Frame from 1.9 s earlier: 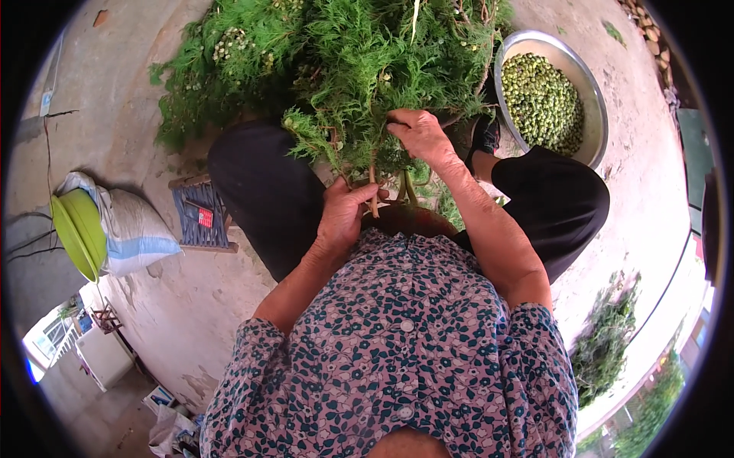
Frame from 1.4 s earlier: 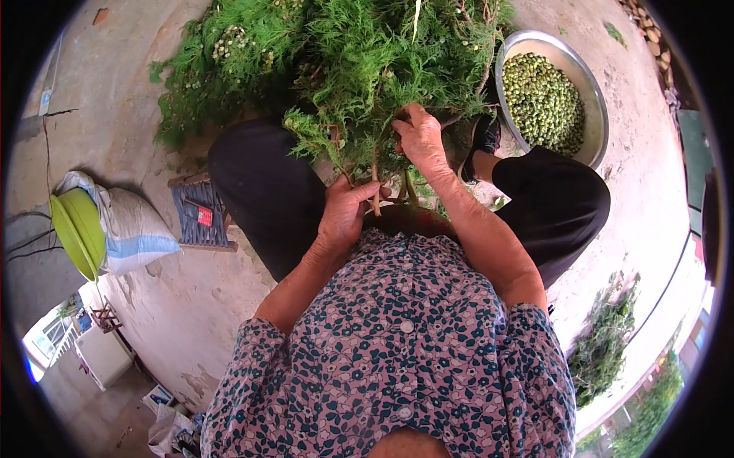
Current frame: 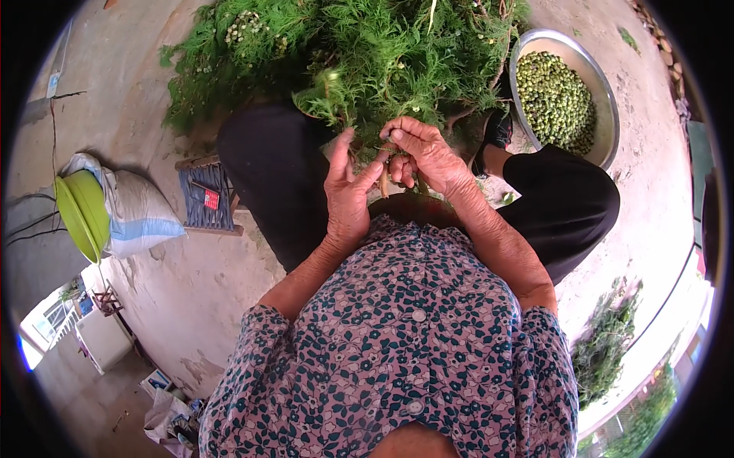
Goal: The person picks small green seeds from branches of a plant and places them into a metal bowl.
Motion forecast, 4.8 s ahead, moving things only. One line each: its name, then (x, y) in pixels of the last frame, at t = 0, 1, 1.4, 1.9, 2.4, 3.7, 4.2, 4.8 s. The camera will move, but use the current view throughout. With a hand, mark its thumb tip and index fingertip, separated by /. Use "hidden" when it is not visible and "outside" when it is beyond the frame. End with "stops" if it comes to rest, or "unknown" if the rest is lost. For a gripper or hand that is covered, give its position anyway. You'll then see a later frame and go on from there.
leafy cypress branch: (374, 101) (373, 103) (371, 101) (374, 101) (391, 91) (378, 96) (383, 95) (384, 98)
left hand: (377, 164)/(357, 133) (377, 162)/(377, 153) (385, 168)/(374, 150) (384, 159)/(376, 140) (393, 138)/(391, 125) (393, 130)/(389, 129) (391, 131)/(391, 139) (390, 133)/(395, 142)
right hand: (396, 131)/(385, 136) (423, 116)/(419, 118) (404, 105)/(403, 107) (424, 122)/(419, 114) (423, 121)/(414, 114) (410, 121)/(408, 111) (411, 115)/(405, 104) (421, 114)/(423, 104)

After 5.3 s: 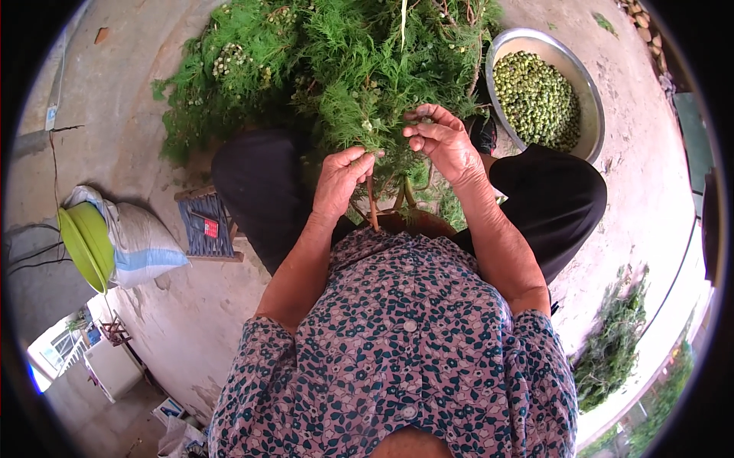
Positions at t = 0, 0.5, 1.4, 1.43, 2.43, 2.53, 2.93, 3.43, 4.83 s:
left hand: (372, 154)/(380, 155) (377, 162)/(381, 166) (378, 160)/(382, 165) (378, 159)/(382, 164) (370, 143)/(372, 150) (368, 140)/(371, 146) (359, 123)/(367, 123) (345, 130)/(348, 145) (328, 132)/(330, 151)
right hand: (420, 113)/(415, 111) (388, 124)/(387, 127) (392, 137)/(391, 126) (394, 134)/(393, 125) (586, 106)/(558, 90) (561, 105)/(541, 95) (416, 148)/(415, 130) (389, 131)/(384, 128) (409, 123)/(406, 123)

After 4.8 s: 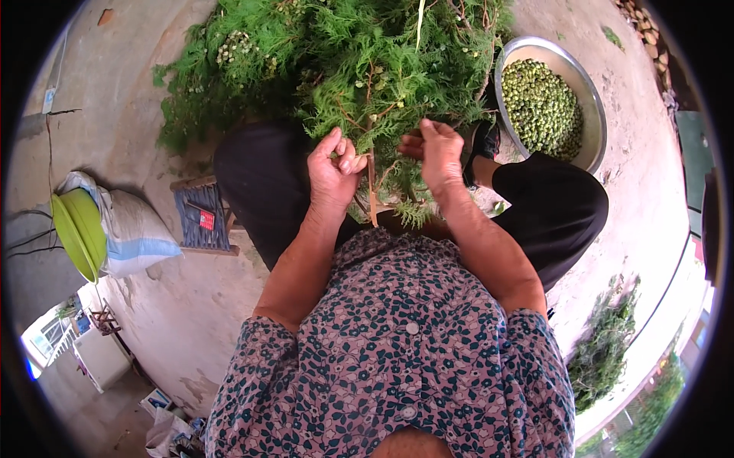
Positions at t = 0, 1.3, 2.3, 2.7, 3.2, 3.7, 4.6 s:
left hand: (335, 127)/(336, 148) (333, 133)/(337, 152) (334, 134)/(336, 152) (335, 141)/(340, 152) (367, 155)/(366, 144) (349, 147)/(354, 141) (359, 152)/(361, 153)
right hand: (417, 124)/(414, 124) (383, 159)/(377, 150) (374, 138)/(381, 144) (367, 131)/(373, 139) (365, 130)/(369, 137) (400, 119)/(395, 118) (377, 131)/(383, 135)

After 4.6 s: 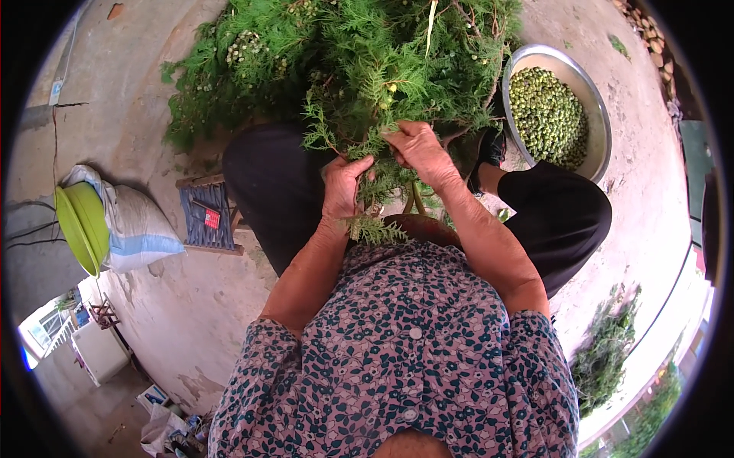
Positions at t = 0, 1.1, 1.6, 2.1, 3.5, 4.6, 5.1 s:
left hand: (368, 156)/(371, 157) (367, 160)/(369, 157) (372, 154)/(375, 149) (370, 156)/(372, 147) (382, 162)/(386, 152) (380, 156)/(384, 145) (382, 161)/(370, 146)
right hand: (387, 136)/(392, 140) (387, 139)/(385, 132) (409, 127)/(406, 129) (392, 159)/(389, 155) (404, 124)/(423, 138) (449, 129)/(415, 128) (432, 134)/(409, 129)

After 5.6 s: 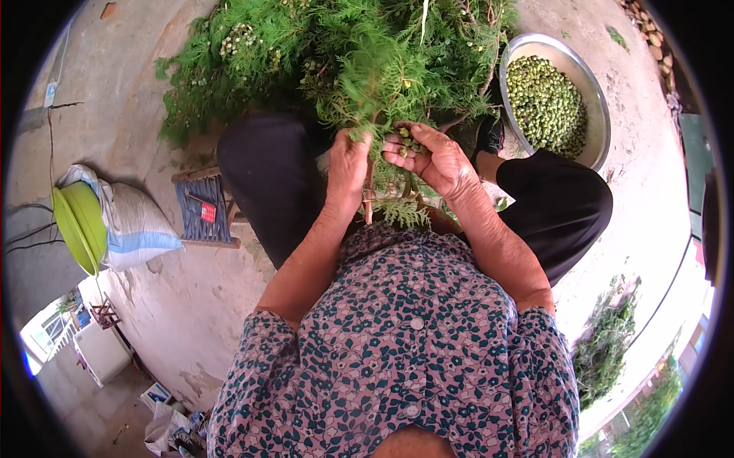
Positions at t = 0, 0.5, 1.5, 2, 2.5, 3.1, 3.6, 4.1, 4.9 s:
left hand: (369, 134)/(369, 134) (379, 161)/(355, 129) (397, 152)/(396, 145) (399, 155)/(397, 144) (397, 153)/(395, 146) (398, 157)/(391, 143) (400, 159)/(393, 148) (396, 153)/(393, 147) (387, 155)/(386, 146)
right hand: (417, 125)/(399, 123) (429, 122)/(409, 120) (417, 126)/(396, 132) stops

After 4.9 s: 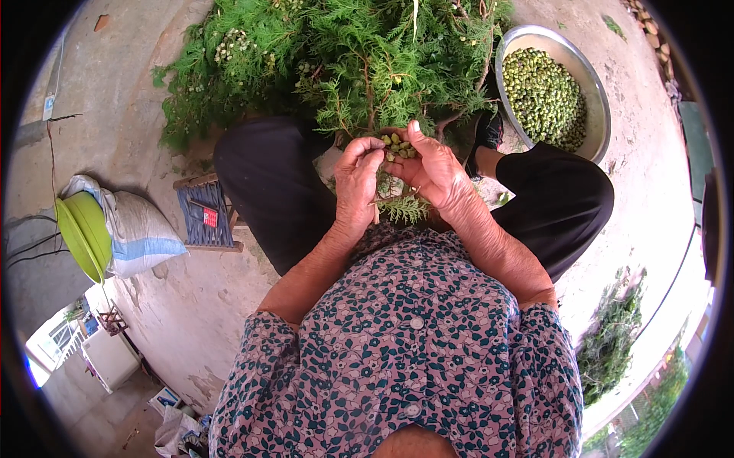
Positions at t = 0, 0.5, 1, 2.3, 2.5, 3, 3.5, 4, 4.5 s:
handful of small green seeds: (398, 147) (402, 147) (401, 150) (419, 136) (536, 101) hidden hidden hidden hidden
left hand: (384, 154)/(382, 145) (386, 154)/(390, 140) (390, 154)/(389, 141) (374, 149)/(376, 150) (365, 149)/(363, 144) (369, 149)/(361, 137) (372, 154)/(374, 146) (370, 145)/(374, 142) (361, 146)/(366, 145)
right hand: (416, 121)/(388, 131) (416, 118)/(389, 131) (413, 120)/(387, 133) (423, 131)/(415, 121) (545, 96)/(531, 86) (500, 89)/(490, 84) (394, 86)/(394, 86) (420, 119)/(424, 112) (440, 128)/(434, 115)

